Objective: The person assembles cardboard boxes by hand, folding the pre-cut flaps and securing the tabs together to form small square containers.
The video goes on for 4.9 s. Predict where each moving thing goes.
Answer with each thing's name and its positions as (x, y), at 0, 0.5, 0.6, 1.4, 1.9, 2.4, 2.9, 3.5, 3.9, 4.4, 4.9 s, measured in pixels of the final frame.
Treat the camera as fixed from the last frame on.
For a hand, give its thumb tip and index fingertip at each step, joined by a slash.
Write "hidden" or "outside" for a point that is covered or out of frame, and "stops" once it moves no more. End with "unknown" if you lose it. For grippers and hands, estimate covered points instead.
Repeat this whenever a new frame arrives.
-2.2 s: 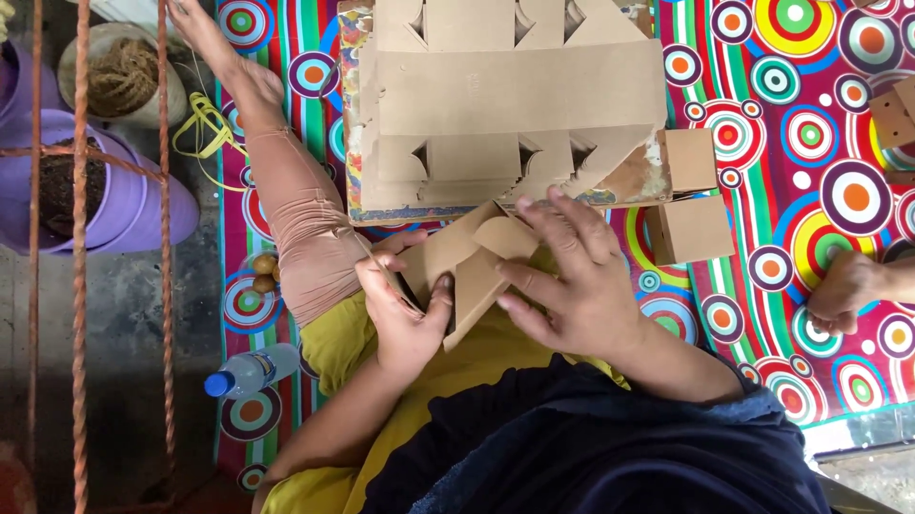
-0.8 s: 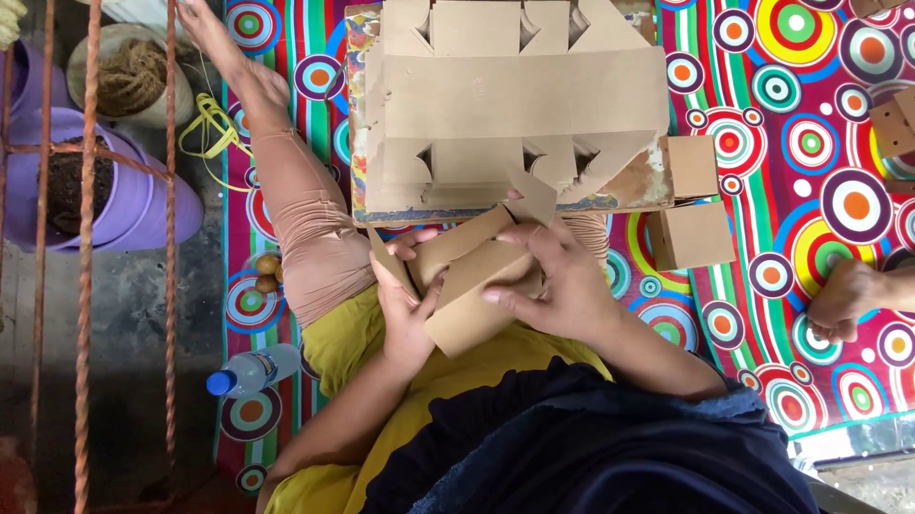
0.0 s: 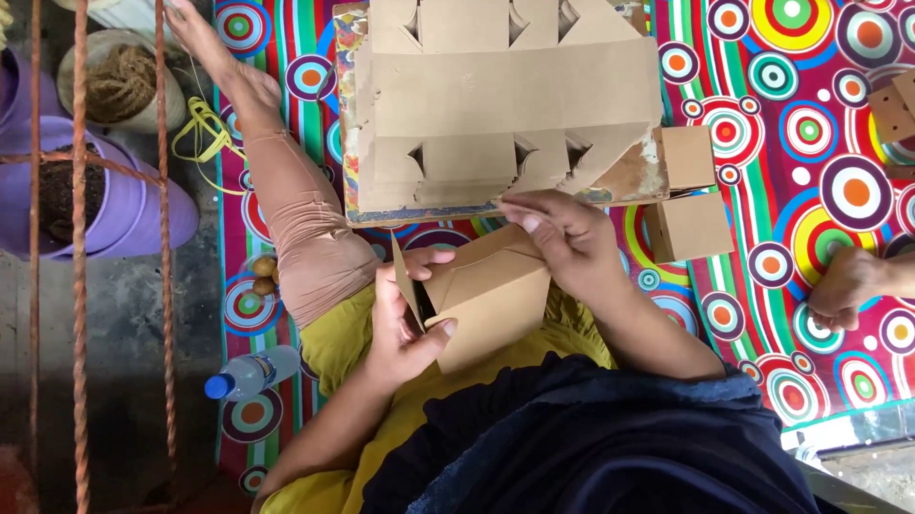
folded brown cardboard box: (480, 297) (468, 297) (465, 297) (473, 290) (473, 294) (466, 295) (471, 295) (477, 289) (476, 284) (447, 261) (417, 209)
left hand: (459, 320)/(425, 283) (445, 321)/(421, 294) (439, 318)/(415, 291) (444, 335)/(427, 318) (444, 325)/(422, 294) (446, 302)/(422, 264) (456, 323)/(432, 289) (454, 342)/(428, 341) (465, 342)/(442, 345) (396, 267)/(355, 238) (353, 214)/(374, 197)
right hand: (523, 219)/(504, 209) (514, 269)/(484, 258) (513, 264)/(478, 257) (527, 291)/(507, 255) (530, 290)/(502, 273) (501, 271)/(461, 239) (488, 313)/(468, 231) (550, 337)/(533, 201) (494, 311)/(502, 203) (578, 257)/(552, 166) outside/(726, 490)

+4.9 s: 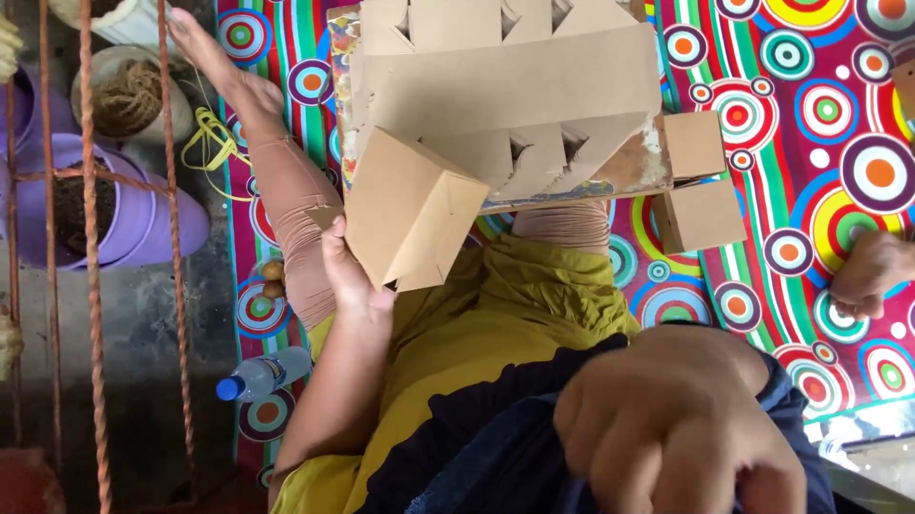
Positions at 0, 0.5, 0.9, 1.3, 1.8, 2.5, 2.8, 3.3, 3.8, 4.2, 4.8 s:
folded brown cardboard box: (409, 211) (415, 216) (436, 196) (467, 219) (461, 247) (408, 235) (410, 232) (409, 225) (411, 226) (437, 223) (434, 223)
left hand: (345, 219)/(366, 201) (352, 215)/(368, 204) (394, 222)/(360, 182) (402, 271)/(392, 217) (396, 249)/(440, 209) (397, 268)/(335, 201) (403, 273)/(343, 213) (407, 279)/(353, 220) (376, 254)/(355, 210) (412, 225)/(386, 208) (419, 233)/(398, 212)
right hand: outside/(699, 492) (531, 281)/(514, 201) (487, 202)/(487, 161) (520, 211)/(492, 160) (487, 222)/(469, 168) (463, 272)/(469, 267) (476, 261)/(479, 265) (478, 257)/(479, 253) (479, 257)/(472, 259) (457, 255)/(458, 252) (461, 261)/(459, 262)

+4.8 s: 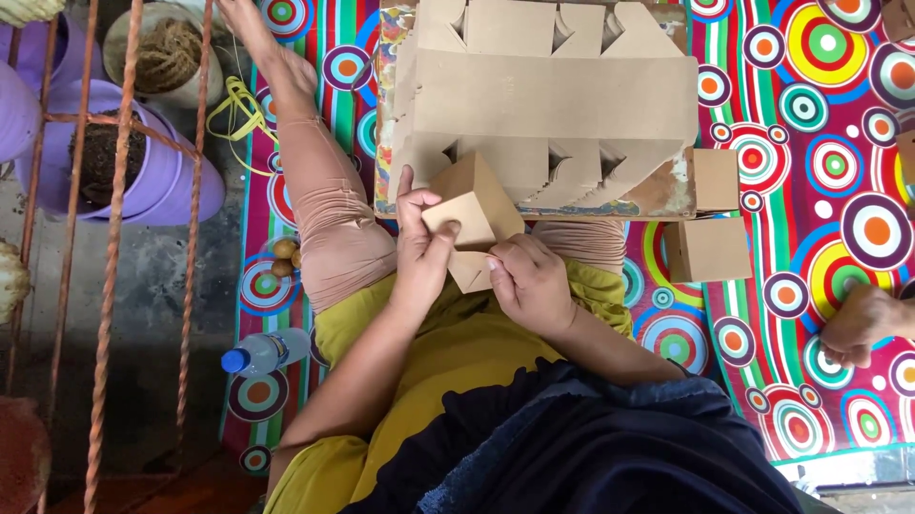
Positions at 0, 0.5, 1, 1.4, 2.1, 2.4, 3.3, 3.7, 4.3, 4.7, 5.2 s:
folded brown cardboard box: (472, 218) (470, 214) (470, 215) (473, 213) (487, 217) (485, 221) (476, 215) (488, 226) (511, 177) (539, 93) (506, 98)
left hand: (454, 227)/(437, 203) (435, 236)/(413, 227) (437, 242)/(438, 209) (458, 246)/(442, 223) (458, 240)/(440, 226) (439, 241)/(425, 229) (466, 264)/(396, 188) (426, 210)/(422, 190) (448, 208)/(450, 124) (501, 128)/(468, 26) (489, 154)/(466, 72)
right hand: (495, 259)/(491, 261) (482, 268)/(480, 264) (491, 264)/(506, 268) (489, 263)/(504, 269) (500, 252)/(499, 238) (526, 236)/(534, 200) (513, 241)/(542, 196) (557, 246)/(551, 176) (562, 211)/(559, 152) (582, 152)/(590, 90) (535, 137)/(550, 86)

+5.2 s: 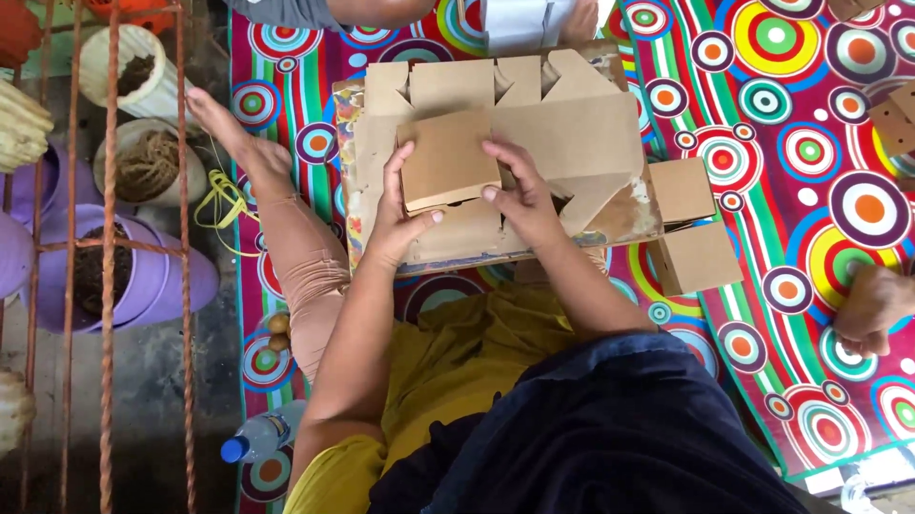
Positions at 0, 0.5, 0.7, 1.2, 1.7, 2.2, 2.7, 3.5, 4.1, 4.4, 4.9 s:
folded brown cardboard box: (449, 161) (451, 163) (447, 163) (445, 168) (451, 177) (525, 203) (754, 247) (707, 191) (697, 189) stops
left hand: (444, 215)/(408, 145) (428, 196)/(418, 148) (423, 194)/(411, 148) (422, 199)/(405, 146) (423, 198)/(412, 157) (499, 285)/(461, 159) (344, 235)/(343, 224) (345, 260)/(330, 251) (348, 259)/(348, 249) (343, 256)/(338, 242) (355, 257)/(351, 240)
right hand: (483, 192)/(488, 144) (480, 185)/(478, 166) (491, 194)/(488, 168) (480, 207)/(482, 191) (485, 223)/(478, 222) (566, 230)/(588, 187) (769, 265)/(759, 272) (743, 217)/(759, 222) (731, 241)/(748, 239) (738, 224)/(728, 219) (664, 228)/(671, 227)

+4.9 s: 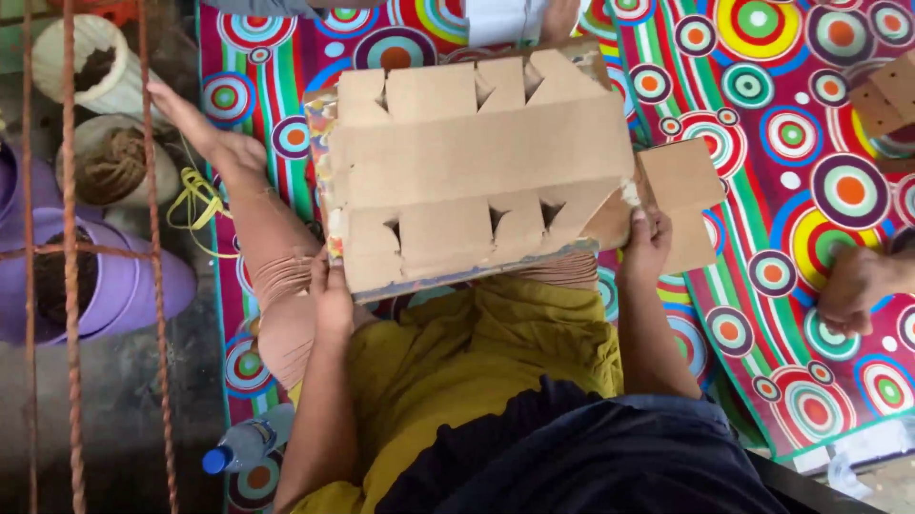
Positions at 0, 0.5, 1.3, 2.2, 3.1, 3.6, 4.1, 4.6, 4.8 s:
die-cut cardboard box blank: (479, 154) (479, 154) (481, 169) (462, 176) (471, 181) (476, 178) (475, 199) stops
left hand: (333, 258)/(328, 242) (338, 265)/(312, 249) (370, 226)/(340, 192) (344, 227)/(339, 222) (439, 290)/(419, 231) (432, 255)/(441, 229) (390, 244)/(404, 237) (400, 229)/(404, 222) (398, 232)/(403, 227)
right hand: (644, 211)/(650, 210) (643, 220)/(664, 204) (601, 192)/(632, 159) (595, 172)/(611, 140) (584, 184)/(635, 141) (540, 259)/(523, 199) (526, 263)/(514, 223) (518, 280)/(503, 213) (516, 257)/(507, 224)

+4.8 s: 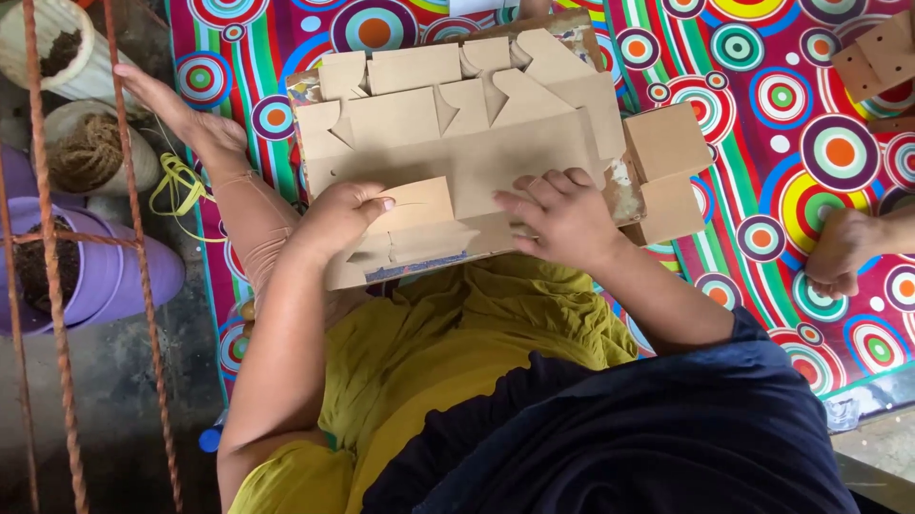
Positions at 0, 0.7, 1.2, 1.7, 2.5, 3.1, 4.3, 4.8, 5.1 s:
die-cut cardboard box blank: (457, 166) (461, 158) (456, 154) (416, 165) (396, 170) (393, 168) (390, 172) (382, 180) (387, 184)
left hand: (387, 206)/(393, 202) (440, 215)/(485, 194) (448, 219)/(481, 185) (438, 221)/(446, 174) (431, 222)/(411, 222) (414, 216)/(408, 220) (420, 227)/(416, 225) (396, 243)/(387, 214) (385, 241)/(382, 242)
right hand: (507, 230)/(496, 195) (497, 189)/(510, 181) (556, 185)/(554, 174) (468, 169)/(469, 179) (436, 218)/(425, 176) (449, 217)/(444, 205) (466, 213)/(459, 211) (422, 219)/(393, 204) (426, 221)/(397, 212)

